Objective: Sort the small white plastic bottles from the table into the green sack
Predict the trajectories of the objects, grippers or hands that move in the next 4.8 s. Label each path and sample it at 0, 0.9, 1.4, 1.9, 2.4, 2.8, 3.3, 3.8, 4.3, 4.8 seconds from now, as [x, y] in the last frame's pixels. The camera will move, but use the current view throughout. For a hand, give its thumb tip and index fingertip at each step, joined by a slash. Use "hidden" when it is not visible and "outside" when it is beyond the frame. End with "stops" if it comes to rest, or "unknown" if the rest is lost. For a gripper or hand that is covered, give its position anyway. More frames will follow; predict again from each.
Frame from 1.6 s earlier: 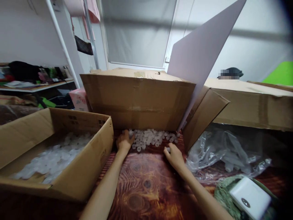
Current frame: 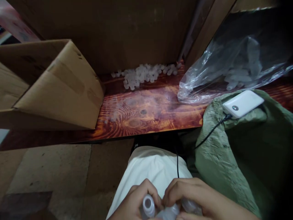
bunch of small white plastic bottles: [157, 211] [157, 178] [165, 166] [176, 162] [185, 157] [177, 138] [187, 138] [183, 143] [184, 148] [153, 118]
handful of small white caps: [190, 206] [180, 166] [192, 162] [195, 159] [197, 155] [199, 152] hidden hidden hidden [197, 162]
left hand: outside/[153, 206] [159, 172]/[161, 165] [166, 161]/[166, 156] [176, 156]/[176, 149] [187, 158]/[184, 151] [176, 132]/[175, 131] [177, 133]/[178, 133] [175, 137]/[177, 137] [173, 144]/[175, 143] [150, 100]/[150, 103]
right hand: outside/[167, 210] [166, 170]/[172, 169] [178, 161]/[181, 163] [202, 159]/[184, 150] [192, 163]/[188, 154] [193, 152]/[189, 144] [199, 155]/[196, 145] [205, 182]/[197, 150] [189, 159]/[184, 157] [195, 140]/[188, 152]

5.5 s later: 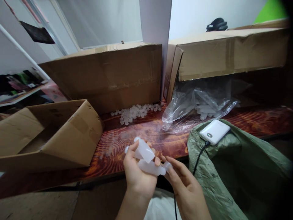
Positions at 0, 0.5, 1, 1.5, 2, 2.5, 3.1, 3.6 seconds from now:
bunch of small white plastic bottles: [146, 158] [157, 160] [170, 163] [176, 164] [214, 171] [257, 180] [263, 176] [279, 172]
left hand: [139, 142]/[143, 142] [150, 142]/[152, 146] [163, 144]/[169, 150] [169, 143]/[176, 151] [202, 148]/[212, 155] [229, 148]/[248, 159] [236, 147]/[260, 158] outside/[250, 149]
right hand: [169, 168]/[165, 159] [180, 189]/[179, 181] [195, 177]/[186, 204] outside/[195, 183] [240, 204]/[225, 201] outside/[275, 219] [285, 212]/[269, 203] outside

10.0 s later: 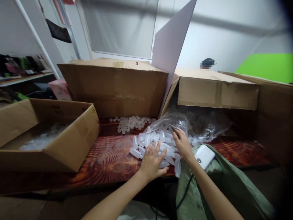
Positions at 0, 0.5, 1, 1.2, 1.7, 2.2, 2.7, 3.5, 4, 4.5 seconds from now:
pile of small white plastic bottles: [157, 149] [154, 145] [127, 143] [113, 142] [111, 147] stops
left hand: [168, 169]/[167, 150] [166, 165]/[162, 148] [126, 158]/[127, 146] [115, 153]/[114, 140] [158, 165]/[157, 149] [157, 162]/[153, 145] [121, 156]/[118, 145] [150, 155]/[148, 141] [147, 143]/[144, 136] [136, 159]/[138, 148]
right hand: [174, 136]/[174, 131] [163, 150]/[167, 141] [128, 147]/[131, 139] [119, 139]/[123, 132] [163, 131]/[166, 128] [156, 146]/[156, 141] [120, 140]/[122, 137] [159, 135]/[155, 134] [177, 137]/[174, 132] [161, 142]/[160, 140]

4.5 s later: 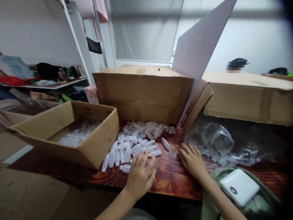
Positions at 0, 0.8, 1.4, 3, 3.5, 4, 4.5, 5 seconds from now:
bunch of uncapped white plastic bottles: hidden [125, 170] [136, 174] [114, 209] [115, 200] [109, 203] [113, 195] [119, 192]
left hand: [152, 169]/[155, 157] [121, 175]/[123, 171] [129, 184]/[132, 171] [116, 194]/[116, 200] [118, 188]/[118, 191] [107, 192]/[109, 193] [109, 188]/[111, 187] [115, 181]/[117, 179]
right hand: [180, 154]/[178, 151] [130, 172]/[127, 167] [134, 179]/[137, 164] [136, 168]/[129, 164] [127, 201]/[119, 193] [126, 186]/[120, 183] [133, 164]/[127, 157] [139, 173]/[136, 168]

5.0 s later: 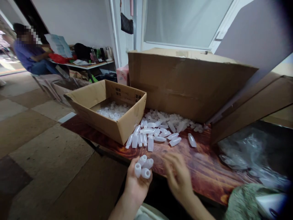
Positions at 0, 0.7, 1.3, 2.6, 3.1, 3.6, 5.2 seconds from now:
bunch of uncapped white plastic bottles: [143, 167] [147, 168] [137, 165] [153, 173] [159, 167] [149, 163] [155, 175]
handful of translucent bottle caps: hidden hidden hidden hidden [209, 125] [202, 123] [197, 147]
left hand: [140, 158]/[142, 157] [140, 157]/[146, 157] [135, 155]/[137, 155] [149, 157]/[153, 159] unknown
right hand: [167, 159]/[163, 153] [159, 176]/[159, 166] [154, 158]/[151, 153] [145, 196]/[156, 165] [155, 178]/[151, 170] [198, 120]/[202, 118] [197, 139]/[192, 138]

